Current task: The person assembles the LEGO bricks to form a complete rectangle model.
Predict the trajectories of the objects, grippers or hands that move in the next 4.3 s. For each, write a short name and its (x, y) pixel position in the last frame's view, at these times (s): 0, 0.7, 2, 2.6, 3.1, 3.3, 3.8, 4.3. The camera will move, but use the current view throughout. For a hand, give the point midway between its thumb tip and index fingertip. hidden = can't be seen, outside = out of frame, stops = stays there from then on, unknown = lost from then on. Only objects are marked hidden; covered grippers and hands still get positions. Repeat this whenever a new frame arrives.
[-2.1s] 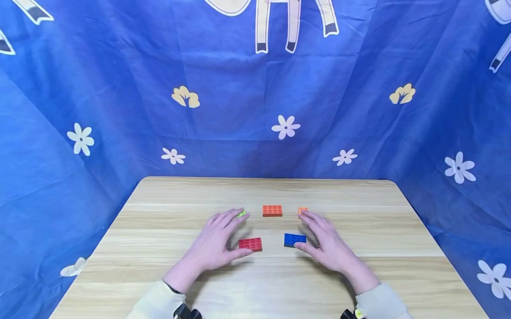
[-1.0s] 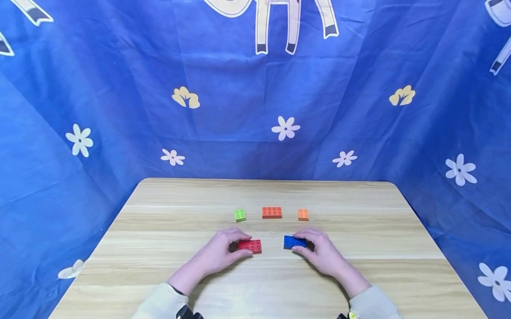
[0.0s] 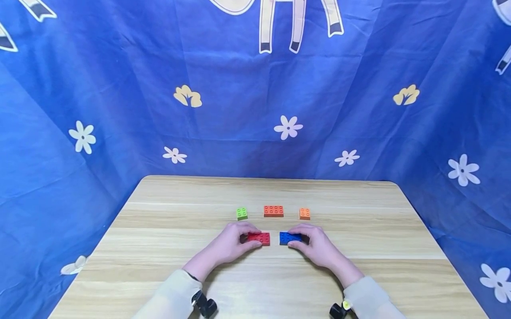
right hand: (274, 240) (271, 241) (267, 217) (262, 211) stops

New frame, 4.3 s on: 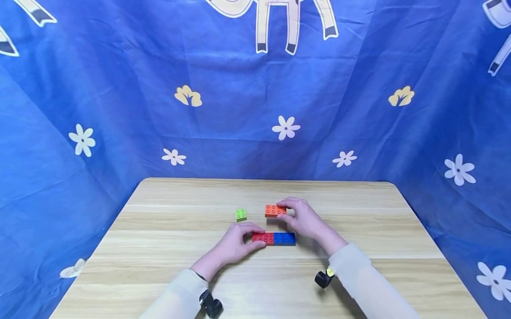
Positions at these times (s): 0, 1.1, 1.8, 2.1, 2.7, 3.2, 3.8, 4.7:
dark orange 2x4 LEGO brick: (275, 211) (275, 229) (273, 233) stops
right hand: (262, 211) (262, 230) stops

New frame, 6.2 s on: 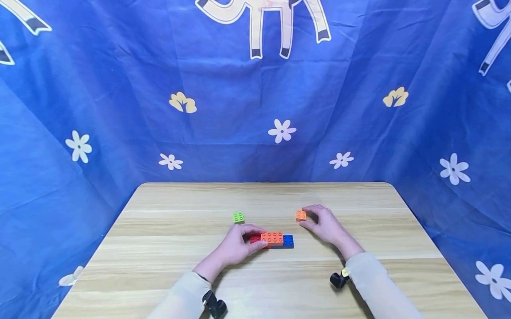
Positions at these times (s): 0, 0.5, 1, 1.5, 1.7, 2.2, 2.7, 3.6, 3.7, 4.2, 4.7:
light orange 2x2 LEGO brick: (301, 215) (301, 215) (300, 215) (298, 220) (298, 221) (294, 226) (290, 232) (287, 236) stops
right hand: (288, 216) (287, 216) (287, 217) (285, 222) (284, 223) (280, 229) (276, 234) (273, 236) stops

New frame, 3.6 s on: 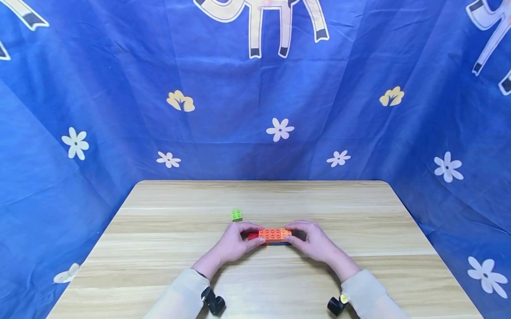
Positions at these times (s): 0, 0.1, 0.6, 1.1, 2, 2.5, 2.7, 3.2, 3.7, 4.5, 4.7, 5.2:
red 2x4 LEGO brick: (255, 237) (255, 237) (255, 237) (255, 237) (256, 242) (255, 241) (255, 241) (255, 241) (255, 242) (256, 242) (257, 244) (261, 245)
lime green 2x2 LEGO brick: (236, 215) (236, 215) (236, 215) (236, 215) (236, 215) (237, 216) (236, 215) (236, 214) (239, 214) (250, 227) (251, 231) (254, 235)
left hand: (251, 237) (251, 237) (252, 237) (251, 237) (235, 218) (226, 215) (226, 215) (226, 215) (230, 216) (240, 229) (241, 233) (245, 237)

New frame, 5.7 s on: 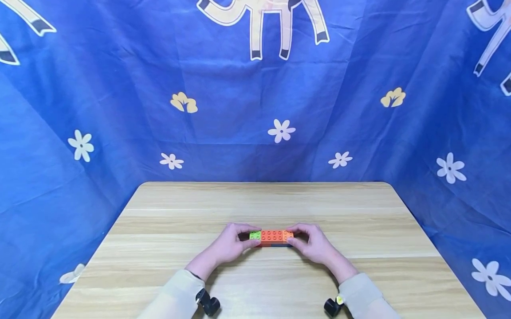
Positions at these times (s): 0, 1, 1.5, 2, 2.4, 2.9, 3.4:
red 2x4 LEGO brick: (263, 245) (262, 244) (261, 243) (260, 242) (260, 241) (261, 238) (263, 232)
blue 2x4 LEGO brick: (280, 245) (280, 244) (281, 242) (281, 242) (281, 240) (281, 237) (280, 232)
dark orange 2x4 LEGO brick: (271, 237) (271, 236) (271, 233) (271, 232) (271, 231) (271, 229) (270, 225)

